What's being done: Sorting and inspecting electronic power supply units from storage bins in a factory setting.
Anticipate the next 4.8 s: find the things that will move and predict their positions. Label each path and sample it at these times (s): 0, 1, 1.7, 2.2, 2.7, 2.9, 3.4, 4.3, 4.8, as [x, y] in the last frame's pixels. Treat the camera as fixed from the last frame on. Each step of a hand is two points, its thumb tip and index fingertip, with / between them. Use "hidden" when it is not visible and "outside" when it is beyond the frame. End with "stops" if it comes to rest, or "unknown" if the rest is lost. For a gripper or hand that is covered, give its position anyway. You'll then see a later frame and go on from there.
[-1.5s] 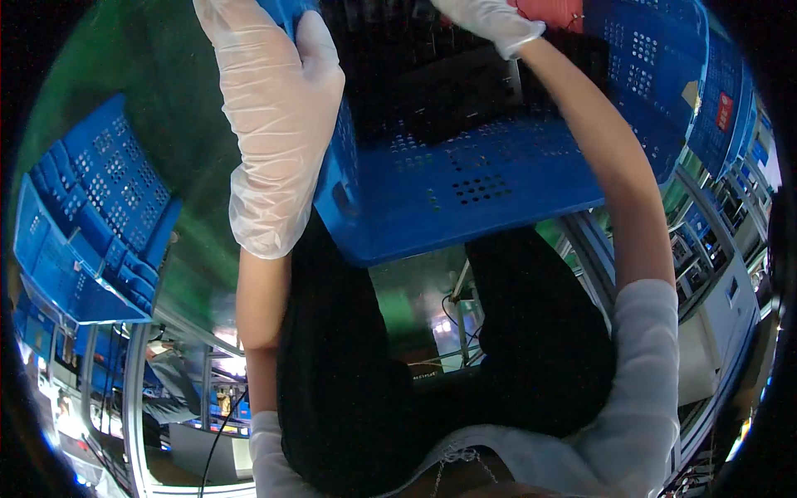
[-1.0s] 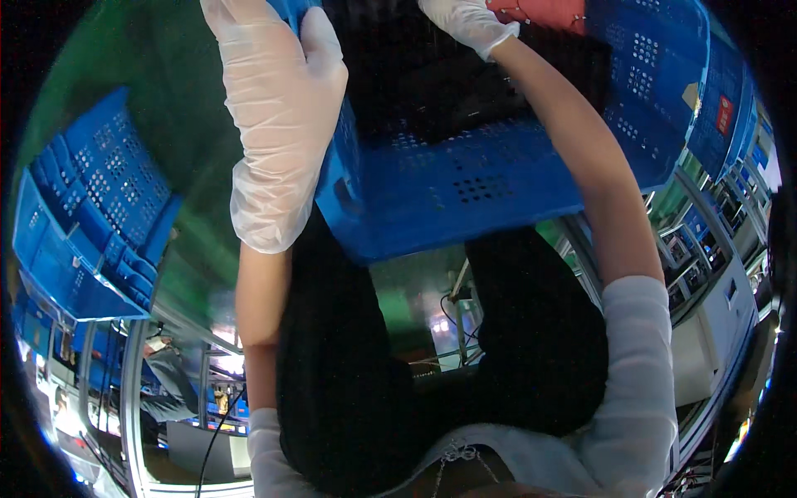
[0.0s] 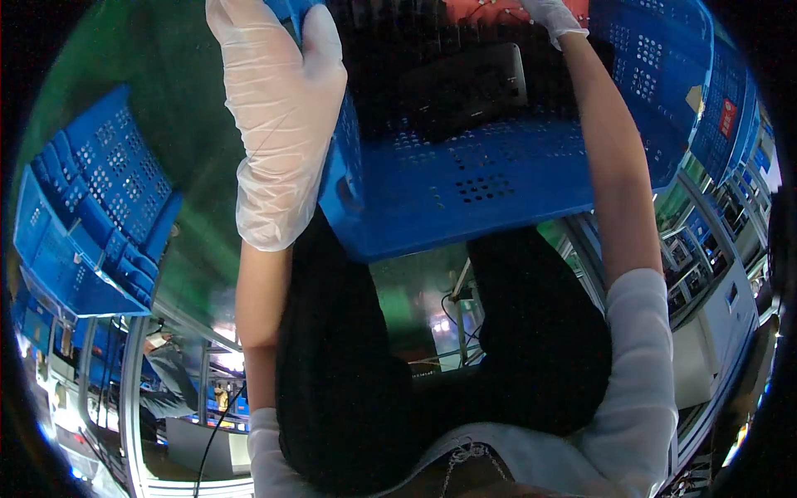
black fan panels with red wires: [463, 91] [463, 91] [463, 91] [463, 91] [463, 91] [458, 94] [498, 149] [461, 20] [509, 21]
left hand: [312, 8]/outside [317, 20]/outside [319, 20]/outside [319, 17]/outside [331, 10]/outside [330, 21]/outside [483, 126]/[472, 77] [492, 107]/[500, 15] [477, 99]/[515, 17]
right hand: outside/[508, 1] [421, 8]/[433, 4] outside outside [449, 23]/[457, 6] [484, 74]/[472, 53] [514, 90]/[526, 97] [544, 26]/[495, 36] [548, 14]/outside

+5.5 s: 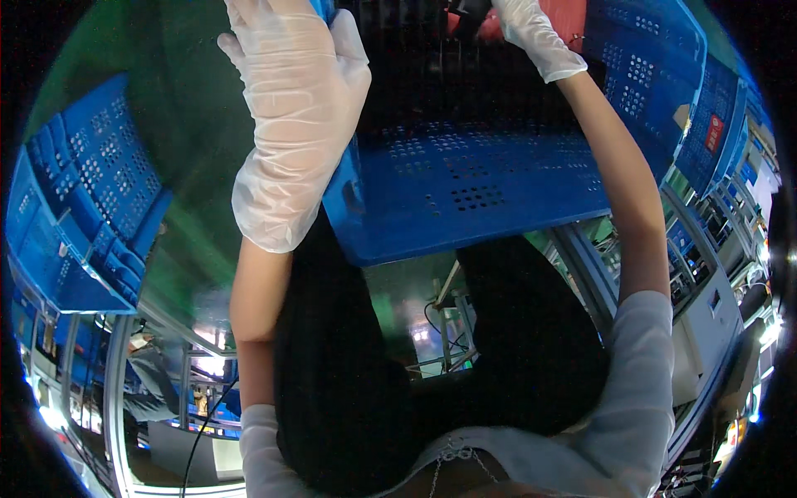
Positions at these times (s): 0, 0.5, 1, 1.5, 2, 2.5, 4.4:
left hand: [332, 24]/outside [330, 25]/outside [341, 13]/outside [339, 11]/outside [302, 24]/outside [282, 30]/outside [314, 23]/outside
right hand: outside [482, 21]/[461, 3] [488, 13]/outside [447, 10]/[448, 5] outside outside outside

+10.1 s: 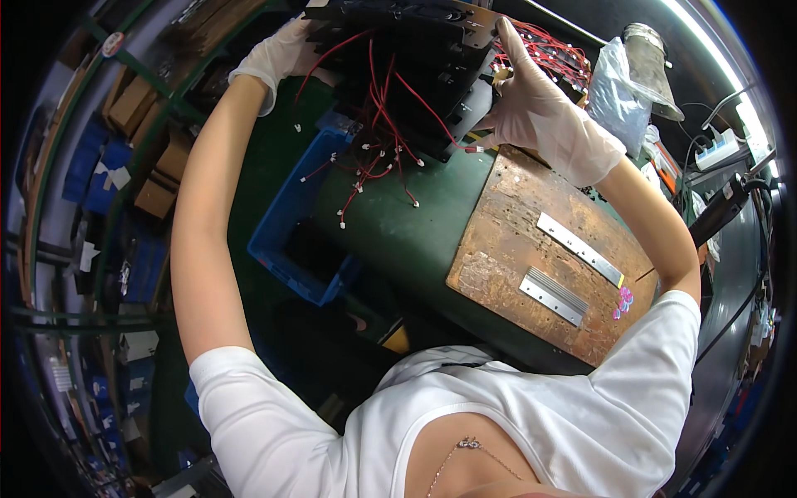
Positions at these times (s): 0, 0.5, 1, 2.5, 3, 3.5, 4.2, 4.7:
tall stack of black fan panels with red wires: [405, 68] [404, 71] [406, 72] [184, 228] [286, 242] [328, 243] [332, 246] [322, 251]
left hand: [327, 16]/[349, 10] [333, 72]/[342, 37] [311, 28]/[323, 19] [138, 249]/[146, 228] [241, 253]/[257, 248] [308, 255]/[313, 266] [327, 262]/[312, 251] [311, 255]/[315, 250]
right hand: [505, 18]/[458, 58] [505, 24]/[446, 37] [504, 14]/[467, 42] [149, 150]/[165, 151] [314, 202]/[301, 201] [343, 204]/[350, 211] [340, 223]/[337, 220] [328, 210]/[331, 215]

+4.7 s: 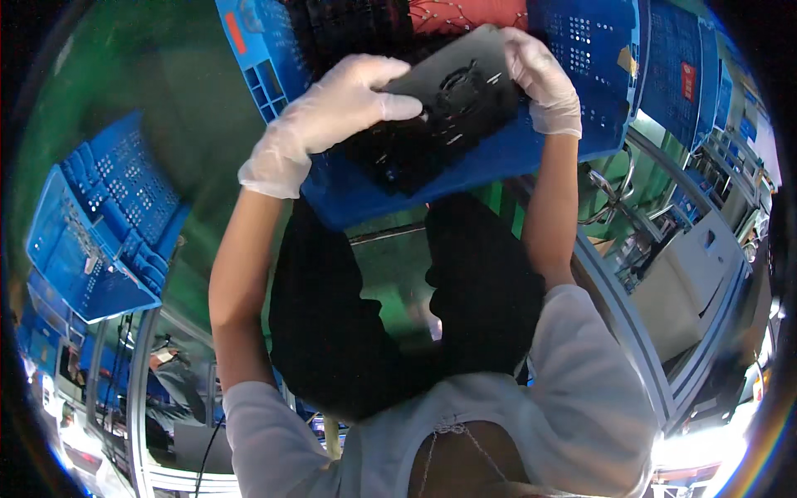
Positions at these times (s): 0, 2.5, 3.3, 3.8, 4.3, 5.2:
tall stack of black fan panels with red wires: [436, 112] [465, 113] [455, 116] [465, 115] [463, 116] [377, 109]
black fan panel: hidden [460, 7] [438, 17] hidden hidden hidden
left hand: [416, 112]/[417, 88] [420, 136]/[459, 68] [414, 147]/[449, 74] [426, 141]/[464, 71] [427, 129]/[436, 82] outside
right hand: [513, 50]/[489, 45] outside [443, 10]/[446, 9] [437, 13]/[425, 3] [426, 22]/[412, 7] outside/[456, 8]

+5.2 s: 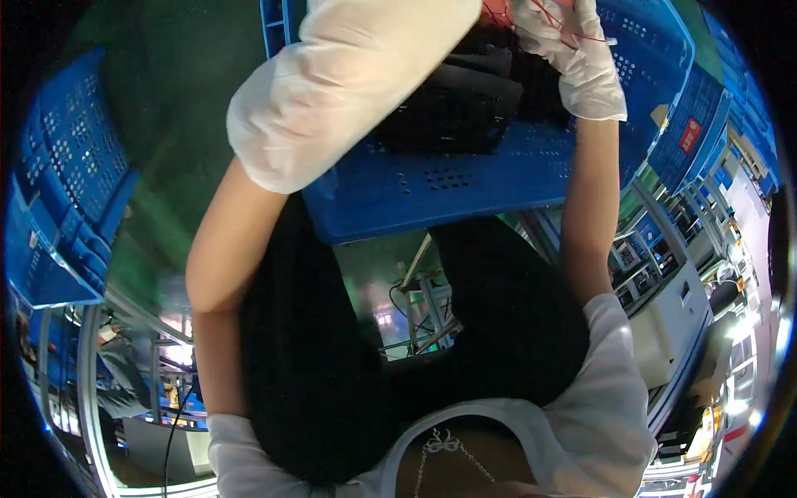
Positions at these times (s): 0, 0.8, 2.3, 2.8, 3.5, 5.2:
tall stack of black fan panels with red wires: [451, 106] hidden [509, 105] [511, 109] [497, 101] [497, 101]
black fan panel: hidden hidden hidden hidden [524, 21] [580, 3]
left hand: outside [546, 84]/[558, 55] [463, 83]/[474, 63] [497, 88]/[488, 88] [498, 33]/[488, 12] [500, 125]/[495, 121]
right hand: outside/[539, 11] outside [554, 25]/[546, 10] [601, 12]/[548, 12] outside/[510, 41] [572, 20]/outside

